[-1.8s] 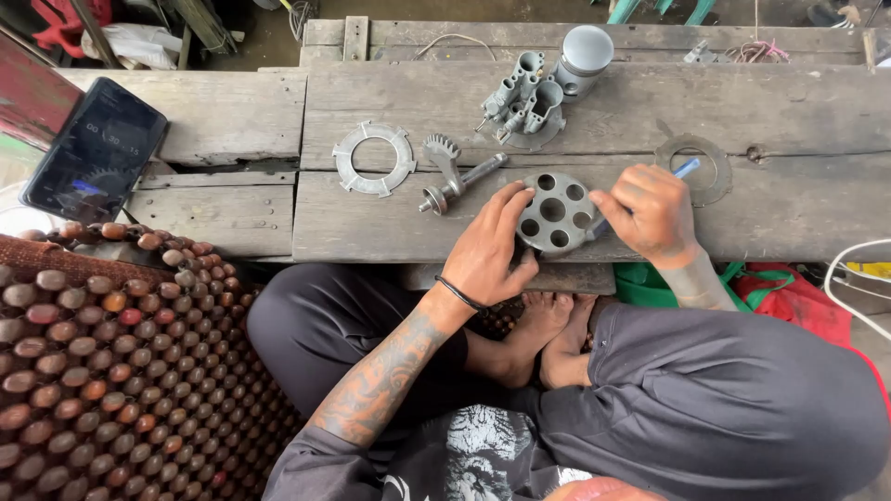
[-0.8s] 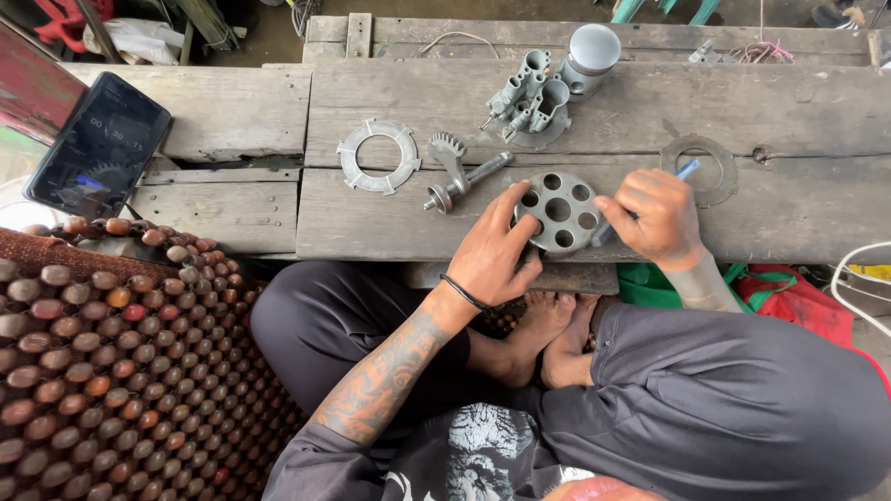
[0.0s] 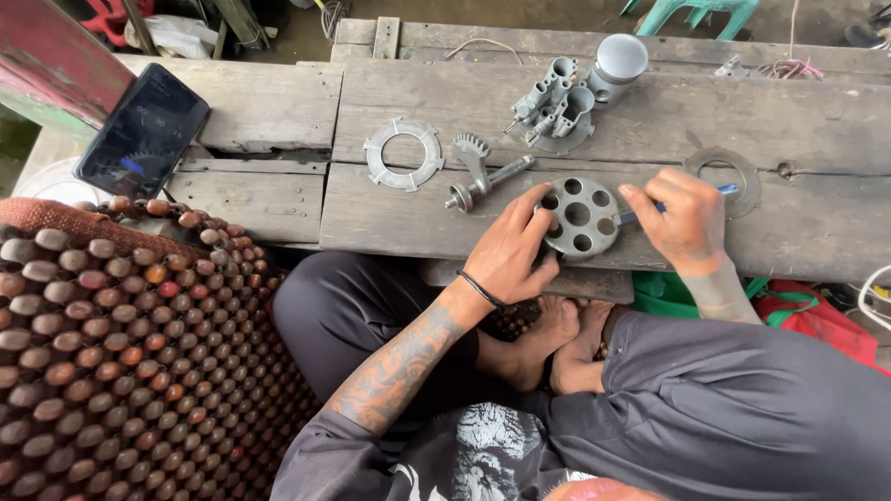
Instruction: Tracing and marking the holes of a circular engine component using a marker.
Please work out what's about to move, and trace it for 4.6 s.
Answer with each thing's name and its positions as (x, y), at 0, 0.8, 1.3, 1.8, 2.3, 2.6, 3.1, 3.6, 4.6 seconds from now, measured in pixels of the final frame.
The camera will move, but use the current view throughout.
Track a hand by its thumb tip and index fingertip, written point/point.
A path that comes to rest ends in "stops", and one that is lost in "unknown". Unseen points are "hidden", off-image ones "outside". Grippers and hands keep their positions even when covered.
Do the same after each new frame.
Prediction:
blue marker-like tool: (675, 205) (668, 208) (671, 207) (670, 208) (674, 206) (666, 215) (652, 212) (655, 174) (623, 161)
left hand: (549, 253)/(549, 232) (547, 262)/(548, 237) (549, 258)/(549, 237) (550, 258)/(549, 236) (555, 252)/(553, 231) (583, 266)/(559, 201) (584, 265)/(559, 208) (583, 263)/(558, 213) (572, 253)/(548, 219)
right hand: (625, 185)/(661, 217) (618, 198)/(650, 222) (620, 189)/(652, 217) (618, 198)/(648, 221) (617, 201)/(652, 229) (611, 213)/(647, 236) (602, 204)/(636, 230) (592, 166)/(628, 190) (560, 163)/(592, 181)

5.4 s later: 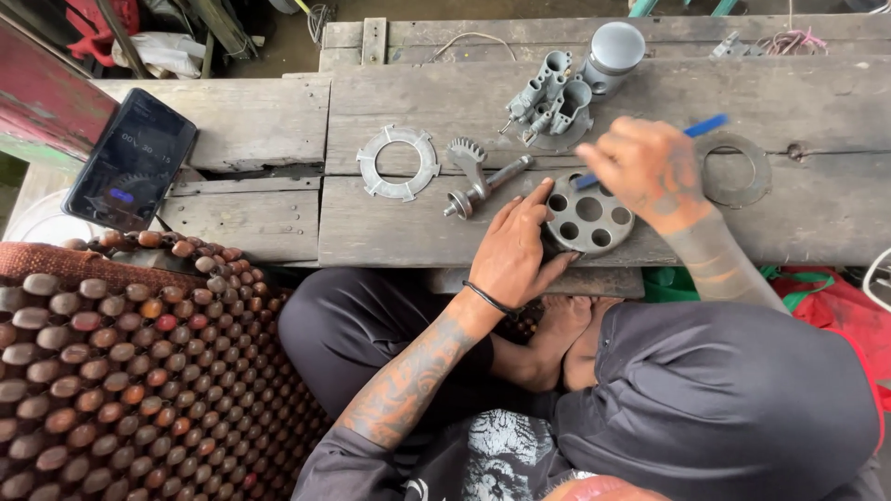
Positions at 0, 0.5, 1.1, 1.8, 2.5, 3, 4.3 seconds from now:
blue marker-like tool: (649, 153) (649, 173) (692, 174) (675, 185) (669, 189) (677, 186) (687, 176)
left hand: (574, 257)/(549, 224) (573, 256)/(550, 224) (565, 256)/(553, 224) (552, 249)/(556, 208) (540, 234)/(554, 205) (543, 226)/(556, 217) (586, 259)/(559, 214)
right hand: (582, 149)/(618, 172) (590, 170)/(624, 190) (643, 149)/(669, 188) (624, 169)/(657, 205) (615, 184)/(649, 214) (621, 176)/(656, 208) (642, 154)/(675, 190)

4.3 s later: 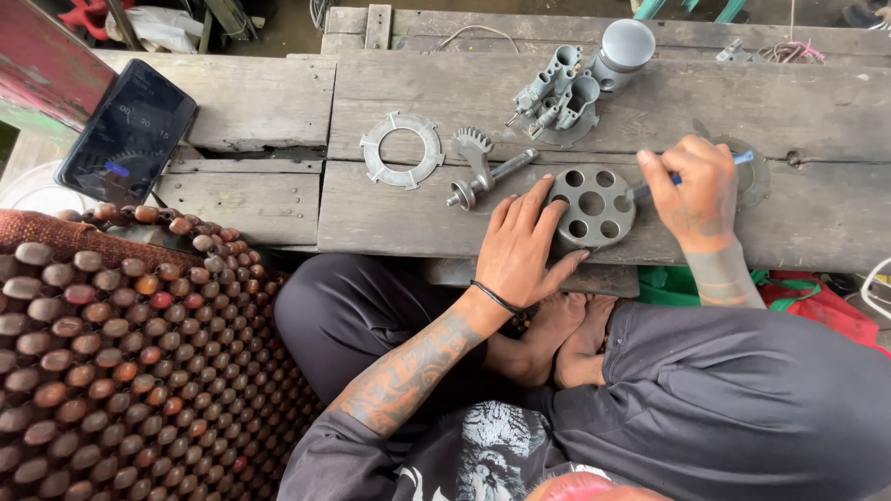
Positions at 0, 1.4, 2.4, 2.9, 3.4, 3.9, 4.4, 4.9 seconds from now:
blue marker-like tool: (689, 175) (683, 185) (669, 195) (667, 199) (678, 189) stops
left hand: (587, 253)/(563, 207) (565, 258)/(562, 207) stops
right hand: (646, 152)/(676, 189) (632, 162)/(664, 196) (614, 190)/(660, 211) (617, 185)/(651, 210) (626, 170)/(648, 194) (640, 157)/(663, 185) (639, 157)/(661, 187) (632, 166)/(654, 194)

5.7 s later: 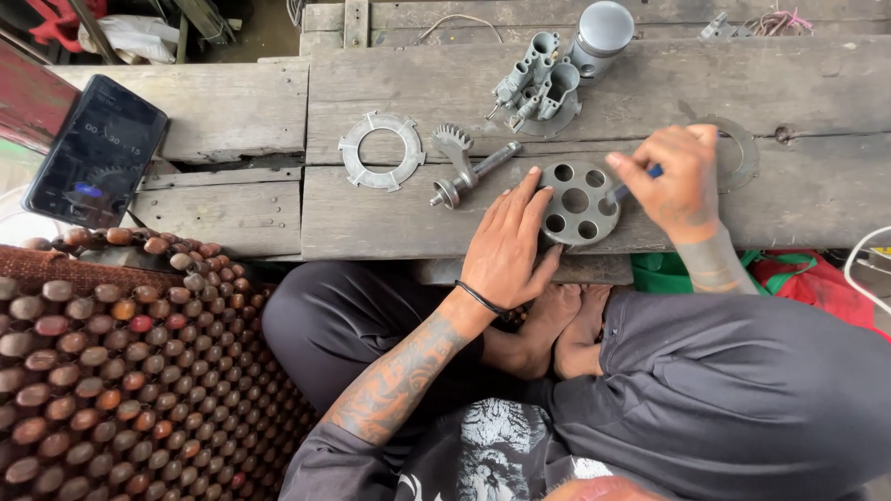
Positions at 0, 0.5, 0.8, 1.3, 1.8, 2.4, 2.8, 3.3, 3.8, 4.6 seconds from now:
blue marker-like tool: (664, 164) (666, 168) (672, 164) (657, 181) (665, 179) (663, 179) (681, 166) (672, 166) (662, 168) (667, 174)
right hand: (610, 153)/(641, 178) (600, 165)/(645, 192) (614, 146)/(654, 183) (602, 181)/(637, 210) (609, 166)/(646, 202) (607, 161)/(650, 199) (631, 138)/(666, 186) (616, 148)/(653, 185) (602, 158)/(645, 187) (600, 172)/(639, 200)

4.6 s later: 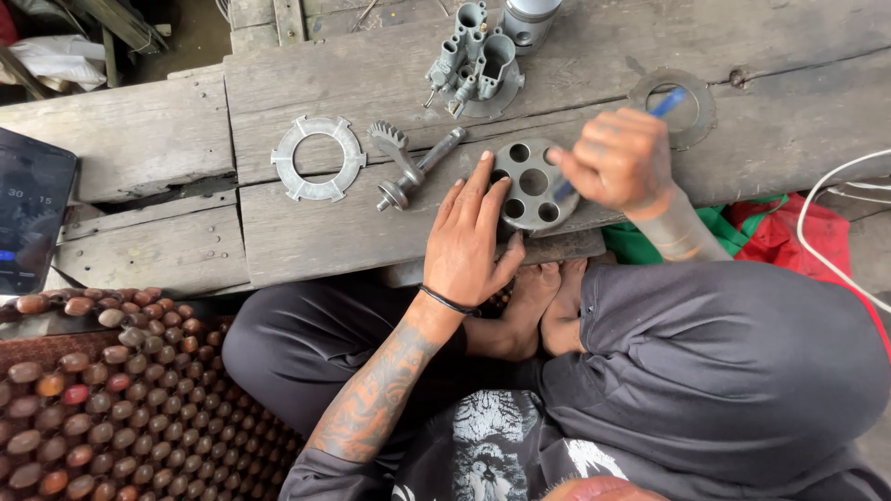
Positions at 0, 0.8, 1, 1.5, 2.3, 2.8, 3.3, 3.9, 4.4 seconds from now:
blue marker-like tool: (620, 143) (615, 140) (618, 148) (623, 133) (618, 127) (618, 119) (620, 118) (611, 127) (618, 119)
right hand: (551, 151)/(595, 173) (547, 149)/(593, 167) (553, 162)/(599, 178) (568, 133)/(601, 152) (549, 165)/(600, 149) (555, 154)/(606, 137) (559, 154)/(606, 141) (548, 163)/(595, 156) (552, 148)/(604, 149)

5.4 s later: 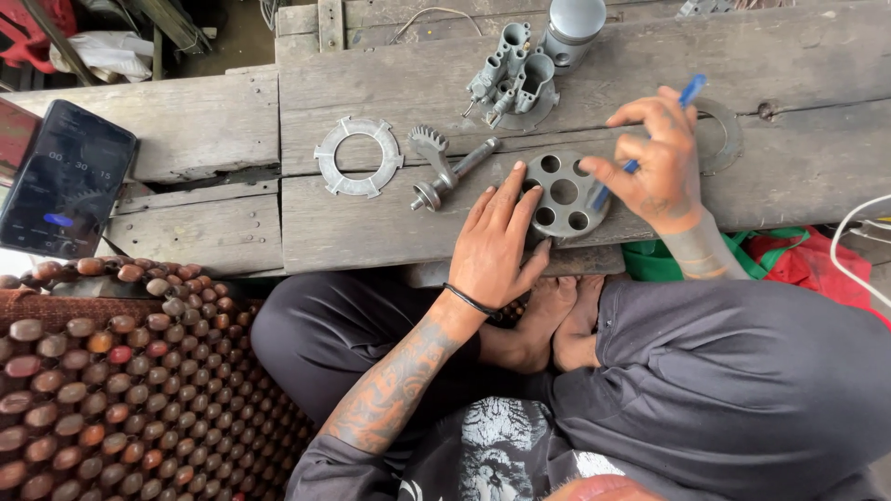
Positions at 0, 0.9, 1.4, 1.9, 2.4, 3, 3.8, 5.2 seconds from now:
right hand: (582, 165)/(628, 172) (603, 130)/(642, 163) (599, 133)/(639, 164) (587, 153)/(626, 175) (590, 148)/(630, 167) (592, 142)/(636, 170) (590, 141)/(630, 170) (599, 136)/(641, 168)

